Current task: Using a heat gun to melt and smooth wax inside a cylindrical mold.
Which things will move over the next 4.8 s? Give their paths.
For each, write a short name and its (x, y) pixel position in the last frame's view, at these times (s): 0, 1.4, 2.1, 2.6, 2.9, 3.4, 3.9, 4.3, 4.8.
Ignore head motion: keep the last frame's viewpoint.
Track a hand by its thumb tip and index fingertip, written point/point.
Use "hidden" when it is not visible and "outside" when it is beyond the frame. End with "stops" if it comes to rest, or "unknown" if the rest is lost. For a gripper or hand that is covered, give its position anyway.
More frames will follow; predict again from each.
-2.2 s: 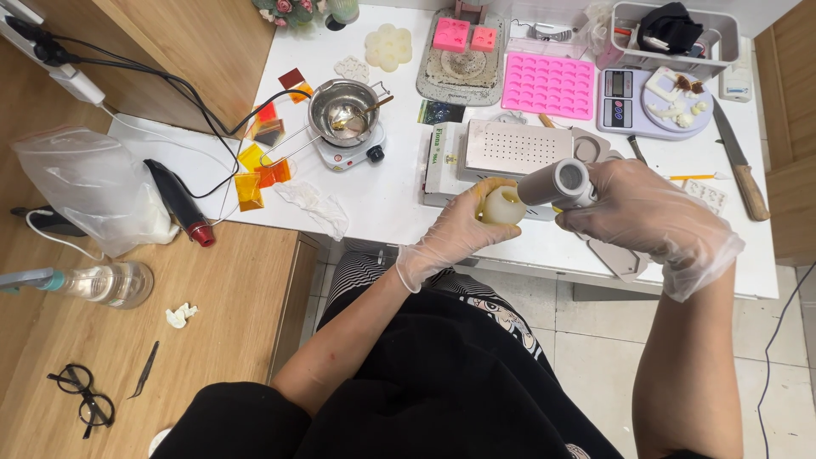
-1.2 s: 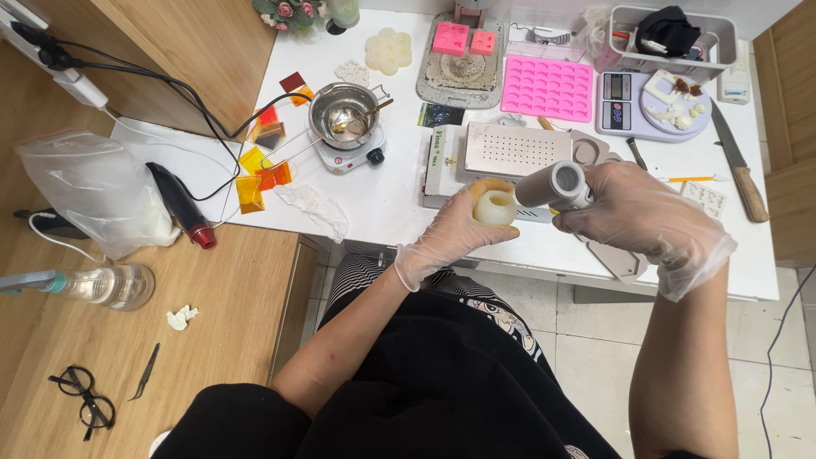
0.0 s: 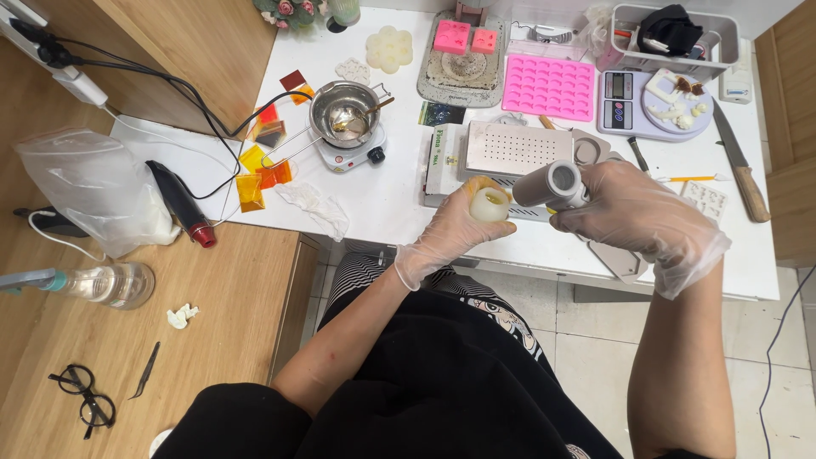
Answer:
left hand: (511, 232)/(502, 193) (512, 243)/(509, 179) (514, 244)/(512, 186) (513, 251)/(512, 187) (511, 244)/(510, 195) (513, 248)/(508, 179) (516, 244)/(509, 201) (508, 239)/(508, 179) (508, 236)/(507, 195)
right hand: (563, 224)/(558, 208) (564, 224)/(571, 217) (565, 224)/(565, 213) (564, 224)/(550, 206) (564, 225)/(558, 211) (563, 223)/(560, 215) (564, 224)/(558, 210) (562, 225)/(569, 222) (561, 226)/(556, 212)

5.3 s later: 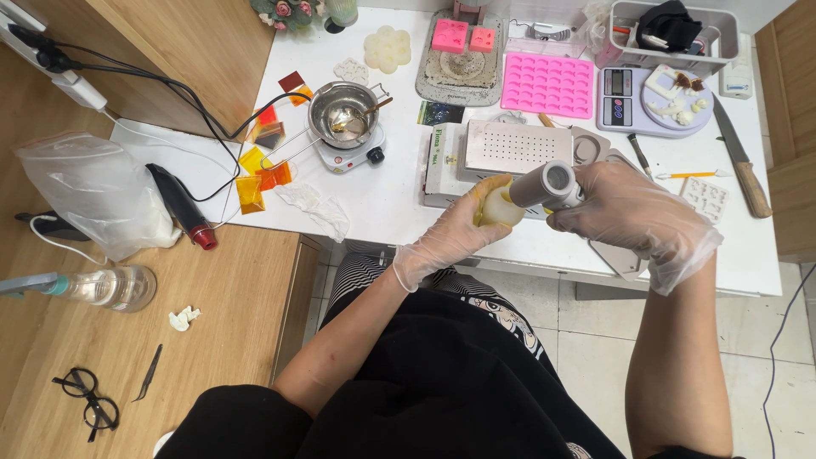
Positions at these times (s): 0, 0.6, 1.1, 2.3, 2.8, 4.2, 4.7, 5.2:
round translucent white wax mold: (502, 207) (495, 208) (498, 214) (490, 231) (458, 243) stops
gray and white heat gun: (546, 186) (549, 186) (552, 186) (540, 201) (522, 225) (525, 224) (510, 260) (515, 253)
left hand: (506, 233)/(511, 175) (511, 244)/(511, 192) (515, 245)/(512, 198) (504, 261)/(505, 223) (472, 275)/(473, 236) (470, 276)/(472, 246) (482, 270)/(475, 234) (481, 272)/(473, 237)
right hand: (562, 222)/(565, 217) (561, 224)/(557, 209) (565, 222)/(548, 201) (553, 239)/(530, 210) (517, 257)/(517, 246) (531, 254)/(517, 230) (510, 287)/(508, 262) (514, 281)/(514, 257)

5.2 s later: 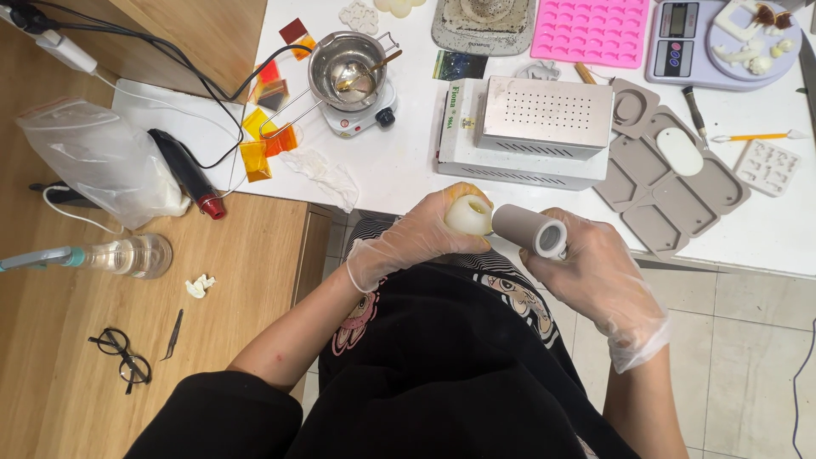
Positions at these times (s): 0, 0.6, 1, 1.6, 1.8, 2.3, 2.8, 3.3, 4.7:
round translucent white wax mold: (469, 215) (469, 213) (472, 205) (477, 177) (481, 173) (482, 183) (474, 211) (472, 218) (496, 222)
gray and white heat gun: (530, 231) (529, 227) (534, 210) (569, 192) (576, 188) (552, 186) (543, 204) (540, 210) (577, 208)
left hand: (491, 250)/(486, 209) (491, 246)/(487, 205) (494, 240)/(490, 195) (501, 211)/(495, 161) (503, 208)/(497, 157) (501, 218)/(500, 175) (487, 246)/(496, 207) (482, 255)/(494, 208) (501, 265)/(515, 201)
right hand: (527, 262)/(530, 235) (527, 259)/(529, 232) (535, 246)/(536, 218) (561, 226)/(561, 198) (566, 226)/(564, 196) (553, 224)/(549, 196) (546, 239)/(541, 212) (544, 246)/(537, 219) (574, 250)/(564, 220)

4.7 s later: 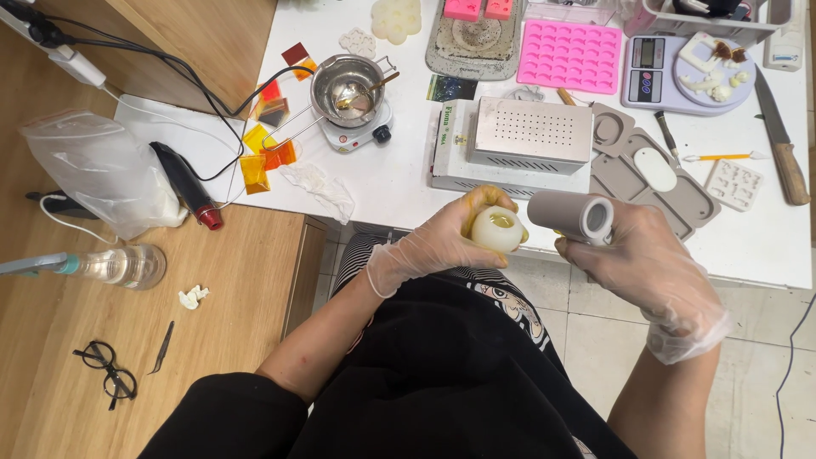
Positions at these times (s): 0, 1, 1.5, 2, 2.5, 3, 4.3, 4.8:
round translucent white wax mold: (496, 228) (482, 217) (481, 218) (479, 221) (478, 220) (488, 198) stops
gray and white heat gun: (573, 215) (549, 215) (547, 215) (546, 216) (550, 214) (567, 207) (562, 203) (561, 205)
left hand: (502, 269)/(514, 209) (486, 247)/(495, 213) (486, 245)/(493, 212) (481, 249)/(490, 214) (482, 249)/(489, 213) (508, 243)/(502, 166) (496, 222)/(497, 178) (494, 226)/(498, 182)
right hand: (571, 254)/(560, 227) (554, 252)/(545, 224) (553, 251)/(541, 222) (553, 250)/(542, 224) (556, 249)/(545, 222) (567, 245)/(569, 236) (559, 243)/(560, 223) (559, 245)/(561, 223)

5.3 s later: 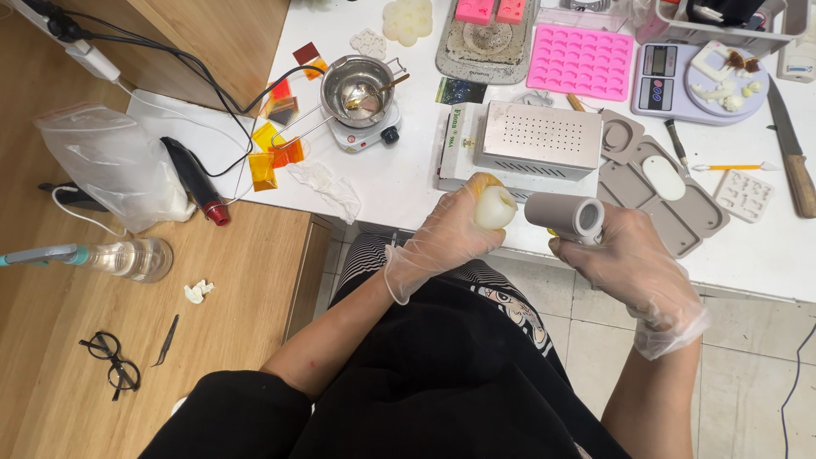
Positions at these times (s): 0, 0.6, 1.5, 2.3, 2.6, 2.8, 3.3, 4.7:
round translucent white wax mold: (495, 207) (493, 209) (501, 206) (496, 214) (495, 216) (495, 216) (495, 215) (474, 184)
gray and white heat gun: (565, 215) (571, 213) (589, 212) (565, 215) (562, 216) (561, 216) (559, 216) (575, 175)
left hand: (496, 234)/(500, 189) (496, 240)/(501, 193) (515, 242)/(516, 189) (503, 245)/(506, 197) (502, 247)/(504, 203) (500, 248)/(504, 202) (500, 246)/(502, 199) (487, 216)/(489, 147)
right hand: (565, 254)/(565, 234) (568, 252)/(573, 239) (581, 251)/(589, 242) (565, 253)/(558, 231) (563, 254)/(555, 226) (562, 254)/(554, 228) (561, 254)/(556, 231) (565, 217)/(558, 187)

